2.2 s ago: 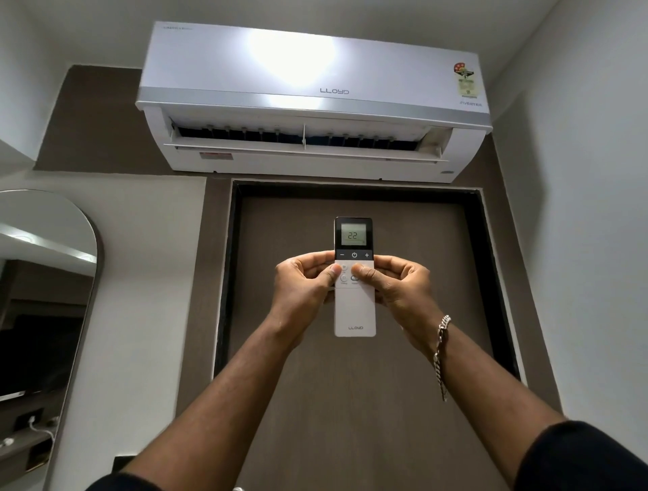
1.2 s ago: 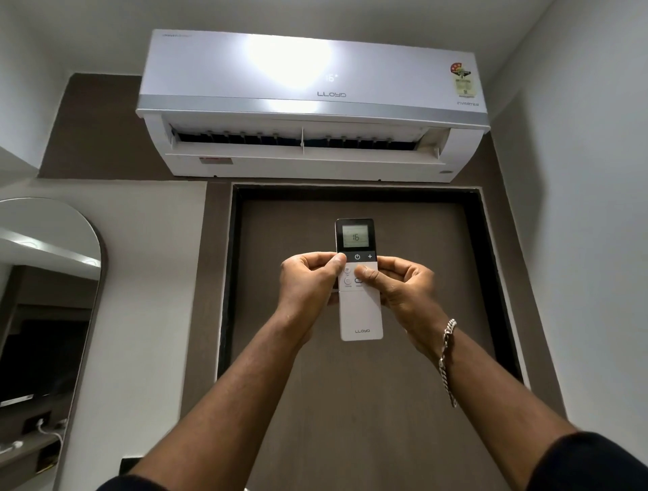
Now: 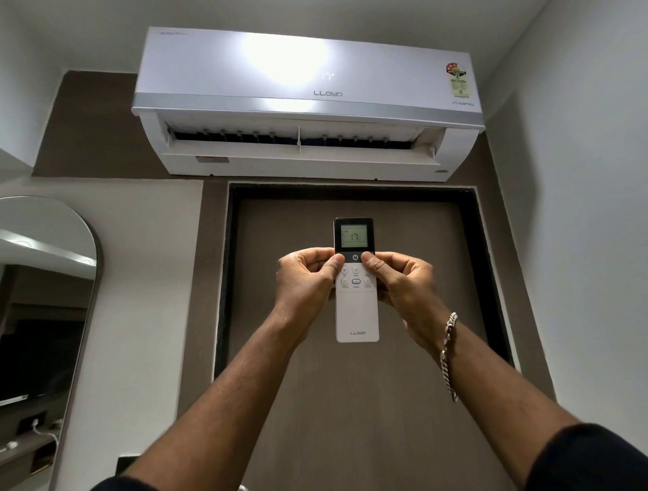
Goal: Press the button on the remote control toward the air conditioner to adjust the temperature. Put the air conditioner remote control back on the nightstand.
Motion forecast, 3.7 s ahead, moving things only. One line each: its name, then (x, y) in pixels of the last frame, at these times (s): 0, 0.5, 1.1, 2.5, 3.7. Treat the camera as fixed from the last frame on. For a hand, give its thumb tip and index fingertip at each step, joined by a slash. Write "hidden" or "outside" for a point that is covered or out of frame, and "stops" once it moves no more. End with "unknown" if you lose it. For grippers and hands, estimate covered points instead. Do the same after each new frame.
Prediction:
white air conditioner remote control: (356, 280) (355, 279) (354, 279) outside hidden
left hand: (340, 257)/(337, 253) (339, 255)/(337, 252) (337, 254)/(335, 250) outside/(446, 484) unknown
right hand: (364, 258)/(359, 262) (363, 256)/(358, 259) (364, 252)/(359, 258) outside unknown

